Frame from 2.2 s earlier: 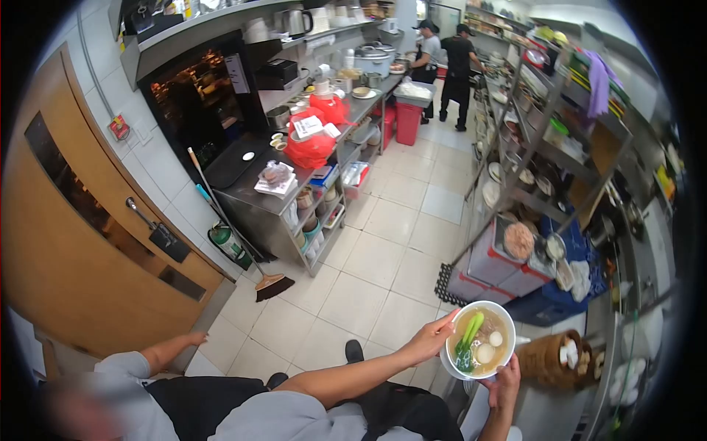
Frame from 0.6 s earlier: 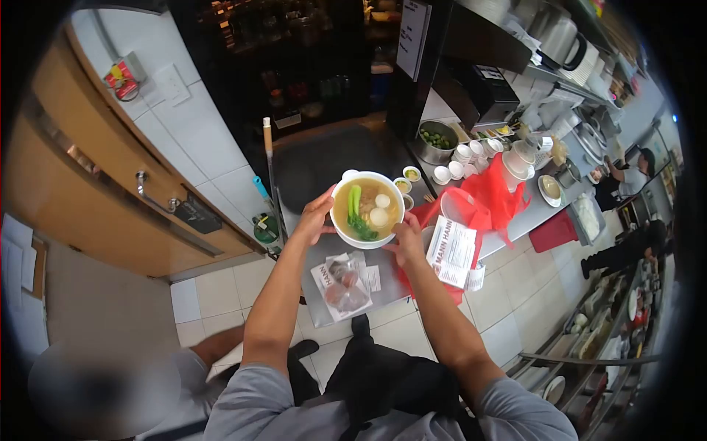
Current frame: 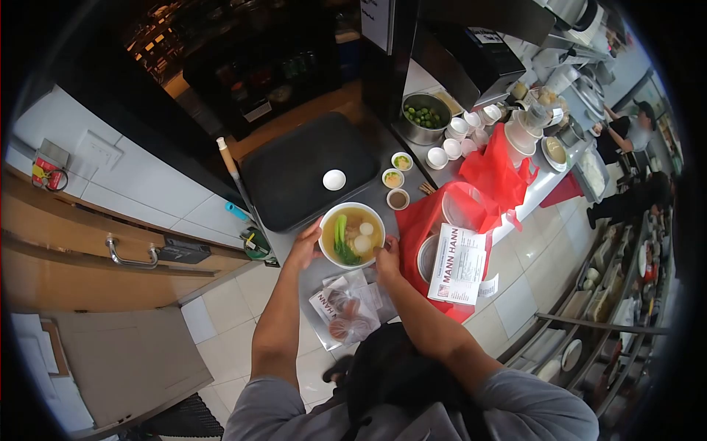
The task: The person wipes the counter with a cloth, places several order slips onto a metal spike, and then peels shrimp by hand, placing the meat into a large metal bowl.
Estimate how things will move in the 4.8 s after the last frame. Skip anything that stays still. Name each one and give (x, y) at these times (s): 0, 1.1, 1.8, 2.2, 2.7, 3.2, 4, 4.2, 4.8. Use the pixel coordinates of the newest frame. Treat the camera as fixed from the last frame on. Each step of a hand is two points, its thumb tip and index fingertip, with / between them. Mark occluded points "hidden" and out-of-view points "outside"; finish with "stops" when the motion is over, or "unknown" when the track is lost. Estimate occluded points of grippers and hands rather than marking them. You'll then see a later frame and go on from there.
white bowl of soup: (351, 235) (311, 421) hidden hidden hidden hidden hidden hidden hidden
left hand: (320, 223)/(323, 213) (302, 409)/(303, 406) outside outside outside outside outside outside outside
right hand: (374, 246)/(382, 232) (163, 405)/(147, 393) (258, 371)/(259, 367) (215, 431)/(215, 428) outside outside stops

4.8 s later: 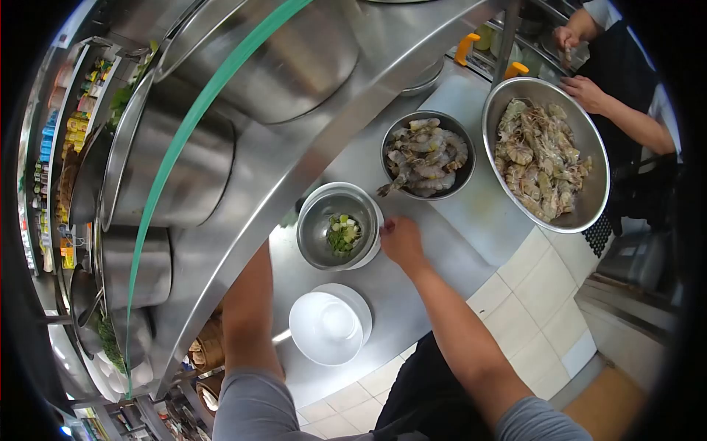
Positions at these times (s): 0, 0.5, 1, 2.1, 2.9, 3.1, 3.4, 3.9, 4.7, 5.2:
green cloth: (291, 215) (311, 187) (293, 208) (257, 269) (277, 273) (267, 289) (324, 276) (327, 332) (366, 319) (362, 319)
steel bowl of chopped greens stacked on white dishes: (339, 227) (362, 243) (361, 244) (341, 217) (322, 210) stops
empty white bowl with saucer: (329, 325) (329, 325) (329, 325) (329, 325) (338, 311) (330, 325) (358, 333) (351, 321) (279, 265) (273, 274)
left hand: (286, 189)/(298, 174) (292, 187)/(307, 176) (281, 183)/(290, 175) (237, 248)/(236, 239) (268, 267)/(268, 254) (265, 270)/(253, 255) (309, 291)/(314, 273) (325, 346)/(324, 333) (384, 345)/(357, 336) (379, 346)/(351, 336)
right hand: (381, 226)/(385, 228) (408, 242)/(411, 243) (408, 241)/(410, 242) (384, 217)/(385, 219) (365, 318)/(368, 310) (371, 316)/(373, 308) (403, 320)/(406, 315) (392, 287)/(392, 284) (305, 241)/(310, 242) (405, 271)/(402, 263)

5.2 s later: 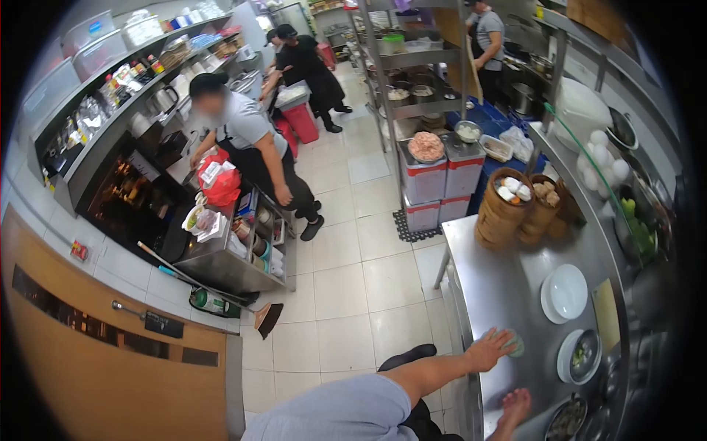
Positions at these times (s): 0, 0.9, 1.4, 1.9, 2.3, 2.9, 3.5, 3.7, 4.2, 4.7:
green cloth: (510, 344) (490, 425) (510, 351) (503, 411) (503, 411) (503, 411) (513, 419) (515, 420) (510, 433) (510, 433)
left hand: (495, 354)/(514, 339) (487, 423)/(497, 429) (494, 359)/(507, 359) (558, 366)/(558, 367) (559, 319)/(557, 322) (552, 308)/(551, 312) (501, 420)/(512, 423) (509, 420)/(517, 424) unknown
right hand: (521, 387)/(524, 385) outside outside outside outside outside outside outside outside outside

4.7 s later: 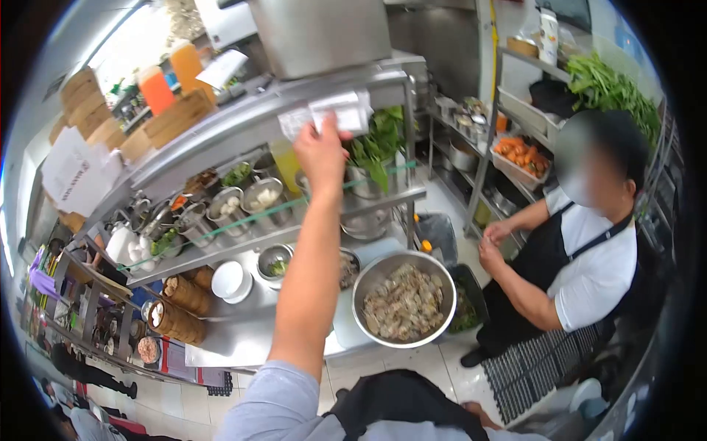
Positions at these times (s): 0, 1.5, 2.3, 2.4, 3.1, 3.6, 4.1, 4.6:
bunch of white order slips: (331, 116) (330, 120) (358, 146) (359, 156) (277, 163) (248, 142) (204, 51) (201, 59)
left hand: (333, 108)/(334, 122) (318, 111)/(319, 116) (356, 179)/(354, 165) (352, 185)/(352, 171) (245, 159)/(252, 159) (186, 163)/(198, 147) (184, 48)/(184, 61) (185, 50)/(187, 64)
right hand: (460, 398)/(457, 401) (464, 357)/(464, 360) (350, 143)/(350, 140) (355, 152)/(353, 147) (300, 145)/(286, 138) (273, 111)/(262, 110) (218, 32)/(218, 33) (208, 44)/(199, 47)

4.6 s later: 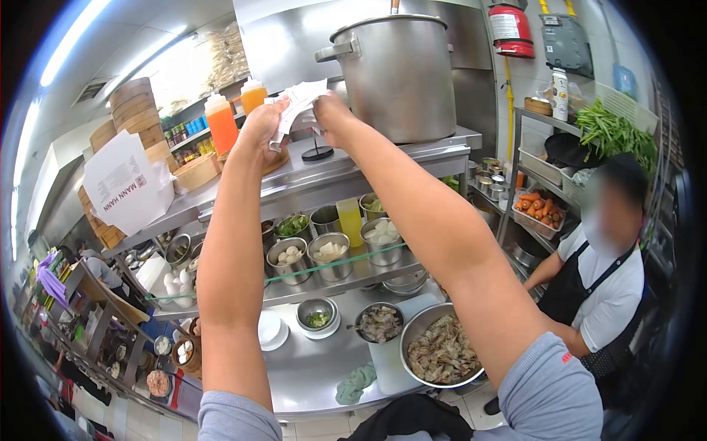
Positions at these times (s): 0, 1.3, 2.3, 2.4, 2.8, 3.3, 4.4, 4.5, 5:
bunch of white order slips: (298, 106) (310, 106) (291, 105) (293, 106) (312, 89) (318, 88) (319, 114) (316, 115) (311, 129)
left hand: (288, 93)/(290, 106) (305, 100)/(309, 110) (269, 78)/(274, 87) (272, 76)/(277, 84) (300, 65)/(293, 73) (315, 64)/(319, 71) (309, 97)/(311, 114) (301, 99)/(306, 108) (288, 102)/(282, 94)
right hand: (307, 92)/(296, 93) (313, 92)/(307, 90) (324, 122)/(331, 104) (321, 120)/(323, 113) (315, 66)/(314, 87) (330, 79)/(325, 79) (331, 94)/(329, 103) (331, 94)/(339, 97) (326, 114)/(326, 115)

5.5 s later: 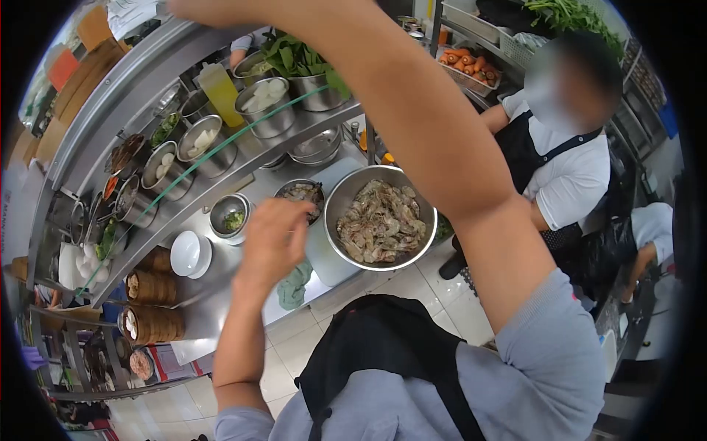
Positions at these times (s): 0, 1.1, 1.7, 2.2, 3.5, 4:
raw shrimp: hidden (396, 207) (400, 203) (406, 208) (375, 217) (367, 225)

